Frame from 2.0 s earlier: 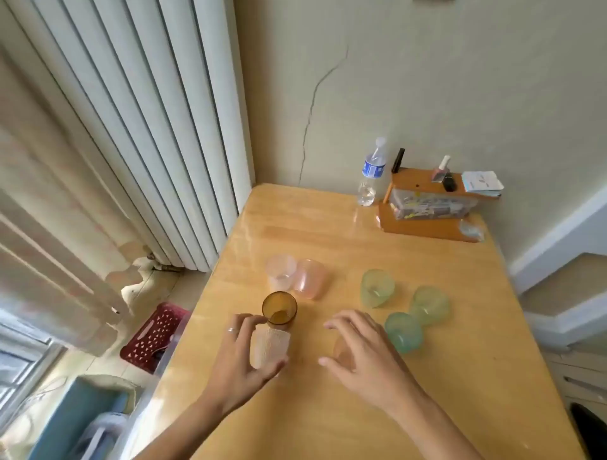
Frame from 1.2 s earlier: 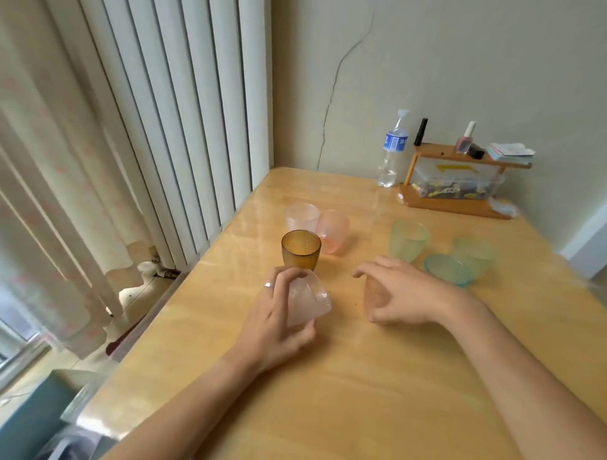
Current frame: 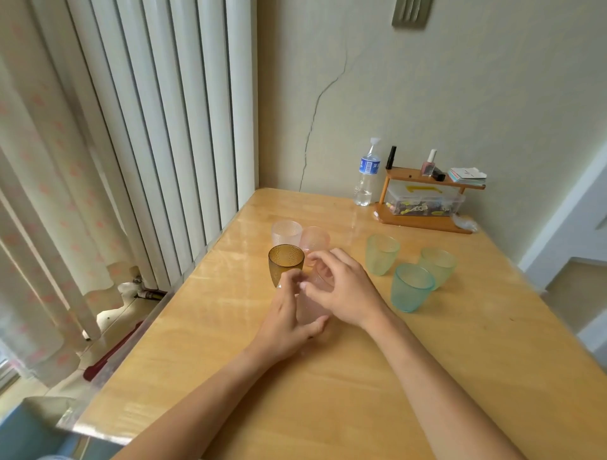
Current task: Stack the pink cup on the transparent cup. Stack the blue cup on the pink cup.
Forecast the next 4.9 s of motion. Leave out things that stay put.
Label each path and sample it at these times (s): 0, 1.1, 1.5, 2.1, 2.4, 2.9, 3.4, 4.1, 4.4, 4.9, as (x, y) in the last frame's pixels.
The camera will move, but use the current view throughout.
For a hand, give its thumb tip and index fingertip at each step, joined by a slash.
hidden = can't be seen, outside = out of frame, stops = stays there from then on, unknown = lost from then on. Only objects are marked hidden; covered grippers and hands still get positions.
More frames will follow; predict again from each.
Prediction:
transparent plastic cup: (309, 310) (312, 296) (314, 302) (324, 310) (326, 309) (326, 310) (324, 312) (331, 309) stops
pink plastic cup: (320, 282) (353, 272) (326, 273) (327, 284) (330, 281) (330, 283) (326, 293) (334, 289) stops
blue plastic cup: (412, 287) (412, 287) (412, 287) (408, 281) (406, 278) (379, 249) (332, 264) stops
left hand: (329, 316)/(308, 276) (323, 312)/(302, 272) (329, 311)/(308, 267) (336, 317)/(315, 272) (341, 316)/(317, 271) (343, 302)/(326, 272) (341, 305)/(332, 267) (349, 274)/(328, 243) (352, 280)/(331, 251) (354, 280)/(339, 244)
right hand: (303, 283)/(307, 259) (341, 287)/(350, 249) (309, 288)/(318, 247) (376, 268)/(392, 255) (390, 287)/(419, 267) (366, 250)/(387, 222) (316, 270)/(327, 242) (389, 241)/(394, 235) (413, 271)/(450, 258) (413, 270)/(449, 261)

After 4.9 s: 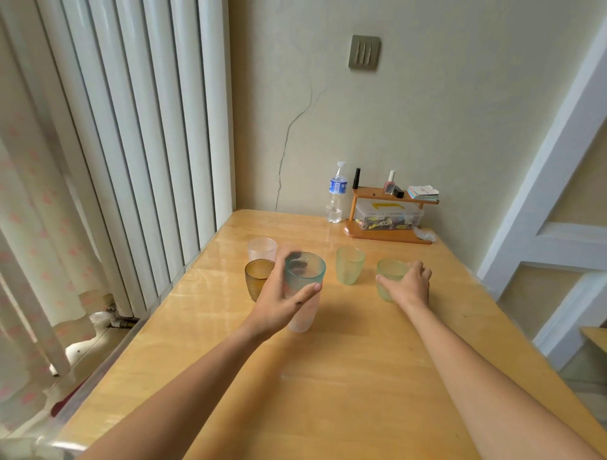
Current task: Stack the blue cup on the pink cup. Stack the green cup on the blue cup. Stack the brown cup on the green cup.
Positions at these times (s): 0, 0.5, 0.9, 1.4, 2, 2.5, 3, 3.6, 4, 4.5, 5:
green plastic cup: (391, 279) (323, 234) (302, 260) (306, 252) (314, 243) (314, 244) (315, 250) (300, 264) (300, 255) (301, 255) (307, 258)
green plastic cup: (350, 265) (350, 265) (350, 265) (350, 265) (350, 259) (349, 250) (332, 201) (298, 241) (299, 236) (301, 234) (308, 237)
brown plastic cup: (259, 279) (259, 279) (259, 279) (259, 279) (259, 279) (259, 279) (259, 279) (259, 279) (264, 274) (258, 236) (295, 199)
left hand: (321, 285)/(307, 254) (321, 285)/(306, 253) (320, 286)/(301, 247) (324, 271)/(303, 241) (328, 260)/(312, 244) (327, 264)/(311, 244) (331, 270)/(307, 251) (311, 283)/(298, 249) (273, 278)/(266, 258) (274, 237)/(251, 225) (311, 205)/(287, 180)
right hand: (377, 276)/(408, 267) (312, 235)/(334, 207) (293, 262)/(310, 231) (330, 239)/(335, 237) (338, 265)/(365, 251) (335, 254)/(359, 242) (317, 203)/(336, 179) (291, 255)/(314, 218) (287, 266)/(314, 242) (288, 266)/(316, 242) (287, 265)/(315, 235)

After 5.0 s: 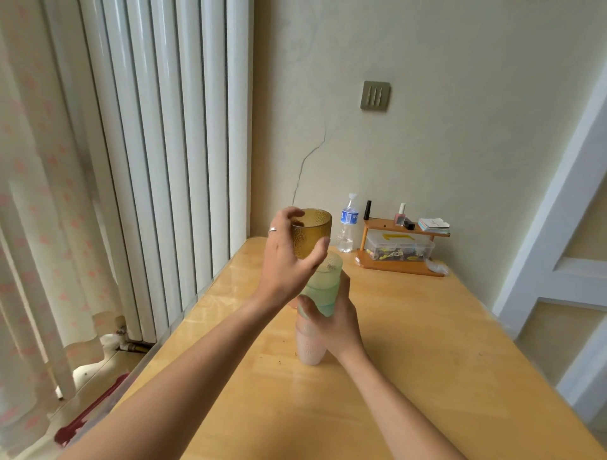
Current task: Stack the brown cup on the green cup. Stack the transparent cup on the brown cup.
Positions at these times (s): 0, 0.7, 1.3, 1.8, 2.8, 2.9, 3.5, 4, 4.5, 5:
transparent plastic cup: (310, 348) (310, 350) (288, 338) (321, 327) (323, 324) (323, 323) (325, 327) (329, 329) (329, 329) (325, 326)
pink plastic cup: (308, 327) (308, 330) (287, 323) (321, 311) (333, 306) (333, 306) (333, 306) (335, 307) (334, 306) (328, 300)
blue plastic cup: (321, 306) (320, 311) (299, 304) (330, 294) (336, 291) (336, 290) (336, 291) (337, 292) (337, 292) (329, 285)
green plastic cup: (322, 292) (321, 296) (297, 292) (327, 282) (339, 278) (340, 278) (338, 278) (339, 277) (340, 277) (329, 271)
green plastic cup: (324, 273) (318, 277) (293, 272) (325, 265) (340, 263) (341, 263) (340, 263) (341, 263) (344, 263) (329, 255)
brown plastic cup: (310, 233) (318, 253) (294, 247) (325, 242) (344, 244) (346, 243) (343, 243) (346, 245) (343, 248) (329, 238)
transparent plastic cup: (274, 278) (274, 278) (274, 278) (274, 278) (274, 278) (278, 276) (284, 238) (344, 208) (348, 223) (327, 216)
left hand: (325, 239)/(303, 215) (335, 271)/(308, 231) (310, 275)/(275, 225) (341, 266)/(321, 244) (287, 286)/(272, 266) (284, 290)/(273, 277) (293, 246)/(275, 230) (350, 211)/(328, 189) (354, 235)/(335, 211) (312, 231)/(308, 211)
right hand: (300, 296)/(328, 267) (293, 313)/(326, 277) (276, 308)/(299, 281) (309, 297)/(330, 270) (317, 299)/(340, 283) (317, 299)/(340, 283) (315, 302)/(339, 285) (318, 301)/(339, 283) (318, 301)/(339, 285) (311, 292)/(332, 277)

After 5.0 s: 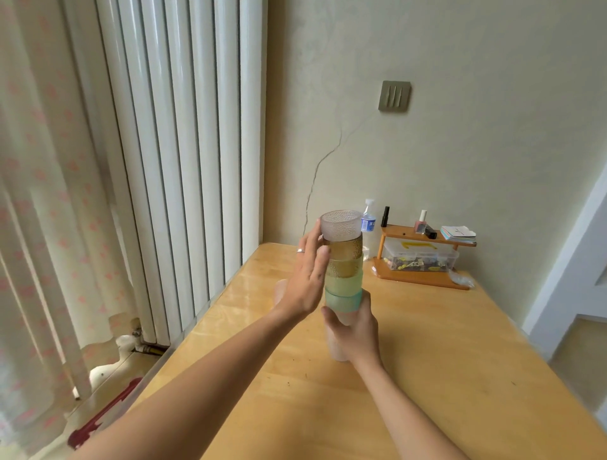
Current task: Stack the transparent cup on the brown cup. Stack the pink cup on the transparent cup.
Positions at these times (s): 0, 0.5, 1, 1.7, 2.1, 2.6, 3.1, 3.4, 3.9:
pink plastic cup: (341, 319) (346, 319) (348, 324) (347, 330) stops
blue plastic cup: (343, 302) (346, 302) (349, 307) stops
green plastic cup: (343, 285) (349, 287) (351, 292) (353, 294) (354, 294) (350, 296) stops
green plastic cup: (343, 268) (349, 270) (353, 276) stops
brown plastic cup: (343, 249) (350, 252) (355, 257) (358, 259) stops
transparent plastic cup: (341, 229) (350, 230) (356, 233) (363, 234) (365, 237) (364, 242) stops
pink plastic cup: (282, 291) (282, 291) (300, 271) (378, 193) (427, 198) (438, 222) (421, 228) (432, 232) (414, 238)
left hand: (325, 244)/(321, 221) (307, 301)/(300, 276) (307, 285)/(289, 263) (351, 206)/(328, 175) (366, 216)/(348, 183) (376, 230)/(357, 198) (370, 226)/(358, 220) (369, 230)/(354, 227) (376, 239)/(350, 193)
right hand: (323, 309)/(347, 291) (327, 311)/(348, 296) (330, 315)/(352, 299) (331, 322)/(353, 301) (338, 297)/(364, 271) (338, 271)/(365, 250) stops

